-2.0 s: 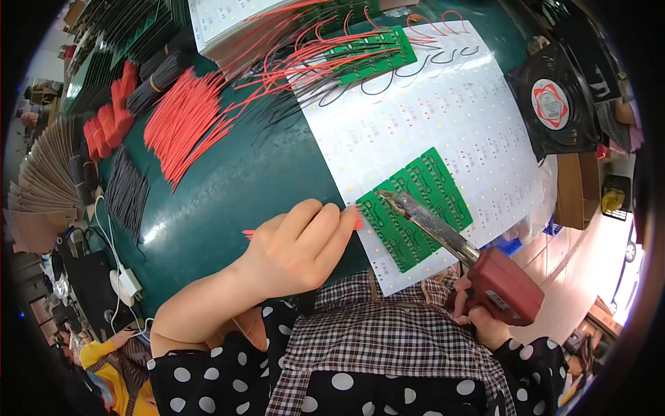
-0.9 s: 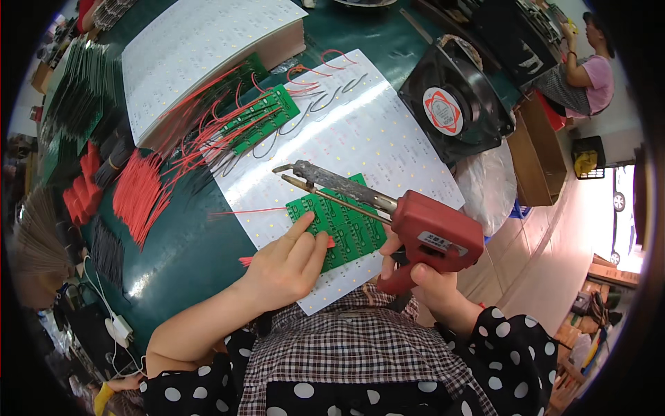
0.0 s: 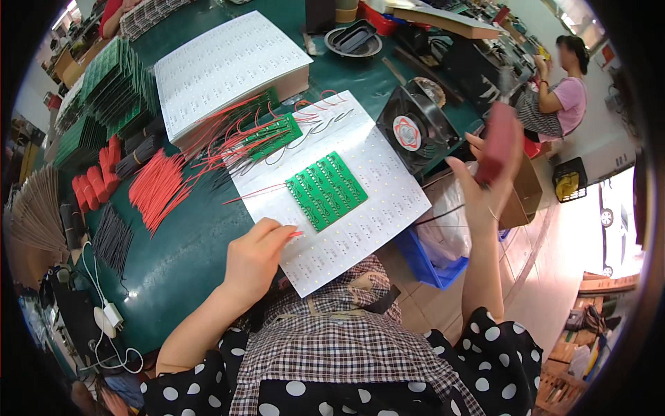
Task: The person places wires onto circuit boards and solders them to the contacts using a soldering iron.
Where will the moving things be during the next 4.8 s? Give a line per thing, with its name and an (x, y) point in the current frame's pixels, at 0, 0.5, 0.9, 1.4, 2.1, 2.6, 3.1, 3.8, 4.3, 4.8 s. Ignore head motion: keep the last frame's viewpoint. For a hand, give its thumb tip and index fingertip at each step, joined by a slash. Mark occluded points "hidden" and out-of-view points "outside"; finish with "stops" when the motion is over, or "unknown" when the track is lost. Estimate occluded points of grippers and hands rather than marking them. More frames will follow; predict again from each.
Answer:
red soldering gun: (499, 144) (491, 114) (501, 119) (501, 135) (454, 215) (449, 221) (466, 242) (460, 245) (465, 253) (492, 250)
green circuit board panel: (326, 191) (326, 191) (326, 191) (326, 191) (326, 191) (347, 180) (334, 164) (227, 61) (226, 60) (228, 55)
white printed panel sheet: (327, 187) (327, 187) (327, 187) (327, 187) (331, 186) (339, 177) (330, 165) (233, 67) stops
green circuit board with red and black wires: (270, 137) (270, 137) (270, 137) (270, 137) (270, 137) (279, 131) (260, 90) (194, 41) stops
black square fan: (416, 128) (423, 125) (420, 132) (434, 120) stops
small bunch of red wires: (289, 236) (248, 240) (254, 235) (222, 228) (255, 258) (272, 222) (229, 222) (169, 80) (207, 70) (209, 70)
left hand: (285, 240)/(291, 230) (245, 245)/(253, 242) (255, 241)/(263, 236) (239, 229)/(233, 226) (271, 238)/(275, 227) (294, 220)/(284, 199) (251, 207)/(245, 176) (172, 93)/(175, 89) (231, 62)/(208, 56) (235, 78)/(220, 45)
right hand: (450, 160)/(503, 123) (458, 125)/(502, 95) (465, 126)/(512, 101) (467, 132)/(516, 125) (423, 214)/(456, 206) (414, 217)/(441, 208) (429, 233)/(450, 224) (427, 242)/(449, 228) (435, 250)/(454, 235) (460, 243)/(489, 229)

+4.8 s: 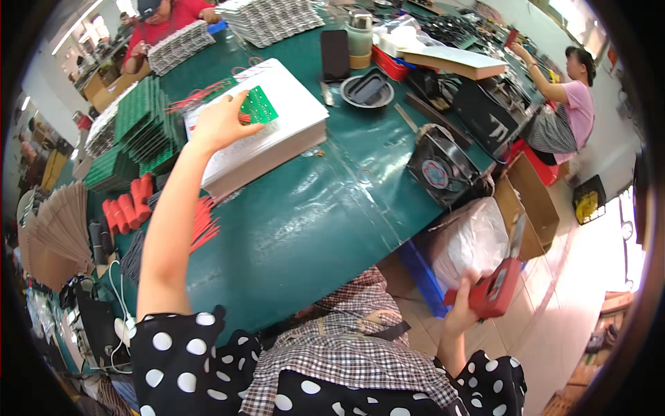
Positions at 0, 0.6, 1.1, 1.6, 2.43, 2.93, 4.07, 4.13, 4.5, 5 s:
red soldering gun: (496, 289) (504, 170) (486, 185) (435, 243) (438, 261) (456, 223) (491, 309) (481, 313) (478, 319) (424, 299)
green circuit board panel: (253, 108) (299, 250) (303, 247) (316, 248) (308, 252) (325, 239) (317, 241) (317, 241) (320, 242) (302, 257)
black square fan: (442, 166) (438, 169) (395, 191) (334, 227) (343, 223) (362, 198) stops
small bunch of red wires: (237, 120) (277, 275) (284, 272) (295, 270) (279, 286) (302, 280) (305, 267) (289, 248) (284, 242) (289, 273)
left hand: (260, 129)/(246, 96) (317, 277)/(296, 239) (322, 272)/(302, 236) (337, 272)/(315, 235) (311, 292)/(301, 257) (325, 280)/(320, 250) (299, 273)/(299, 269) (289, 253)/(289, 251) (323, 257)/(309, 208) (306, 280)/(291, 262)
right hand: (465, 283)/(494, 270) (470, 181)/(514, 151) (444, 186)/(496, 167) (385, 240)/(448, 214) (387, 265)/(443, 235) (410, 225)/(448, 198) (450, 297)/(477, 269) (440, 307)/(465, 280) (431, 314)/(458, 295) (392, 317)/(391, 299)

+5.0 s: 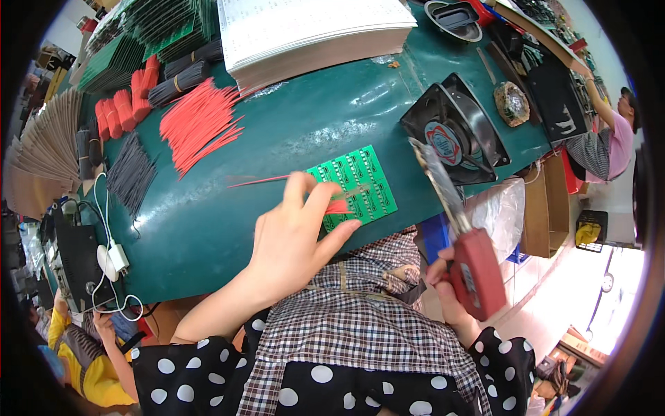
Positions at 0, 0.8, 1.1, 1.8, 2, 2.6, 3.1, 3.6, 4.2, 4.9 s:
red soldering gun: (476, 270) (389, 254) (435, 209) (437, 190) (456, 194) (407, 252) (458, 257) (444, 258) (444, 265) (443, 268)
small bunch of red wires: (327, 208) (353, 245) (355, 252) (358, 262) (369, 264) (323, 271) (275, 190) (273, 199) stops
left hand: (350, 221)/(332, 194) (362, 244)/(361, 270) (382, 254)/(387, 252) (388, 258)/(393, 253) (404, 263)/(408, 260) (353, 262)/(362, 262) (298, 203)/(308, 178) (295, 208)/(307, 186) (297, 204)/(307, 184) (297, 201)/(307, 183)
right hand: (437, 283)/(439, 262) (381, 256)/(398, 221) (388, 244)/(404, 197) (402, 220)/(420, 175) (422, 225)/(441, 181) (397, 255)/(407, 219) (421, 288)/(412, 262) (408, 292)/(406, 268) (405, 295)/(404, 273) (405, 296)/(407, 268)

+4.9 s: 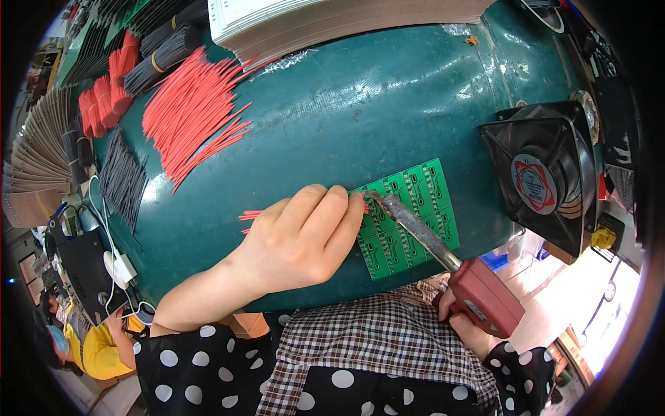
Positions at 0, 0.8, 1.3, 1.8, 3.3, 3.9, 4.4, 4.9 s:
red soldering gun: (483, 295) (499, 293) (492, 294) (498, 291) (511, 291) (516, 288) (503, 294) (502, 292)
small bunch of red wires: (304, 212) (314, 207) (320, 209) (320, 208) (338, 203) (352, 188) stops
left hand: (333, 214)/(349, 195) (345, 215)/(361, 190) (350, 214)/(369, 189) (347, 208)/(367, 186) (371, 204)/(388, 181) (385, 204)/(406, 177) (384, 201)/(405, 177) (382, 198)/(404, 175)
right hand: (438, 319)/(446, 286) (464, 326)/(454, 283) (444, 316)/(443, 297) (448, 319)/(454, 274) (470, 321)/(477, 272) (485, 322)/(479, 272) (452, 310)/(456, 290) (451, 308)/(459, 280)

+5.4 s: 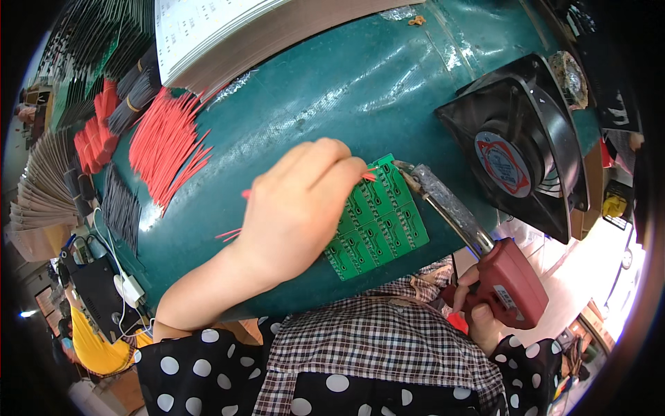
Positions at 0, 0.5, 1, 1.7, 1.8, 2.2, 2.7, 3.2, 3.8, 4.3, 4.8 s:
red soldering gun: (509, 282) (498, 297) (481, 307) (477, 306) (476, 307) (470, 307) (470, 305) (477, 305) (472, 301) (483, 301) (499, 287)
small bunch of red wires: (310, 184) (270, 248) (278, 246) (281, 248) (280, 248) (276, 243) (276, 242) (276, 243) (275, 241) (275, 237) (225, 216)
left hand: (345, 182)/(356, 167) (295, 258)/(304, 241) (304, 259)/(312, 239) (302, 247)/(314, 231) (305, 246)/(315, 229) (300, 242)/(310, 224) (300, 239)/(310, 223) (302, 239)/(312, 223) (301, 238)/(309, 222) (302, 234)/(310, 218) (254, 213)/(254, 202)
right hand: (475, 314)/(469, 258) (464, 328)/(466, 272) (441, 343)/(443, 292) (434, 337)/(437, 289) (425, 342)/(432, 299) (426, 339)/(433, 289) (419, 342)/(440, 284) (428, 336)/(434, 288) (422, 328)/(430, 294) (441, 336)/(440, 281) (469, 317)/(487, 261)

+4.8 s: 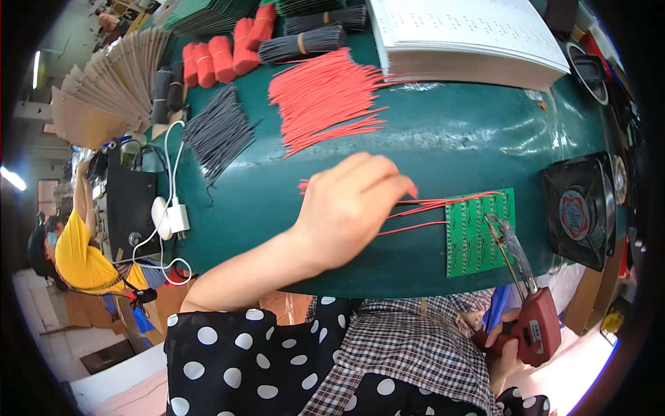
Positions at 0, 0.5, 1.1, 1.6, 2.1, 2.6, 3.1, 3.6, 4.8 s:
red soldering gun: (536, 324) (536, 319) (535, 322) (532, 327) (533, 326) (535, 326) (512, 322) (504, 335) (516, 334)
small bunch of red wires: (359, 188) (344, 171) stops
small bunch of black wires: hidden hidden (219, 129) (214, 127) (203, 110) (198, 149) (437, 315) (441, 302) (389, 219)
left hand: (391, 196)/(403, 186) (240, 141)/(226, 119) (223, 131)/(224, 127) (213, 128)/(212, 121) (201, 114)/(201, 105) (180, 137)/(186, 125) (452, 317)/(454, 319) (449, 305)/(459, 299) (412, 242)/(437, 224)
right hand: (512, 344)/(528, 305) (515, 333)/(518, 307) (513, 337)/(519, 308) (507, 346)/(501, 314) (510, 345)/(516, 309) (512, 342)/(523, 305) (490, 308)/(515, 283) (482, 322)/(512, 301) (475, 358)/(485, 315)

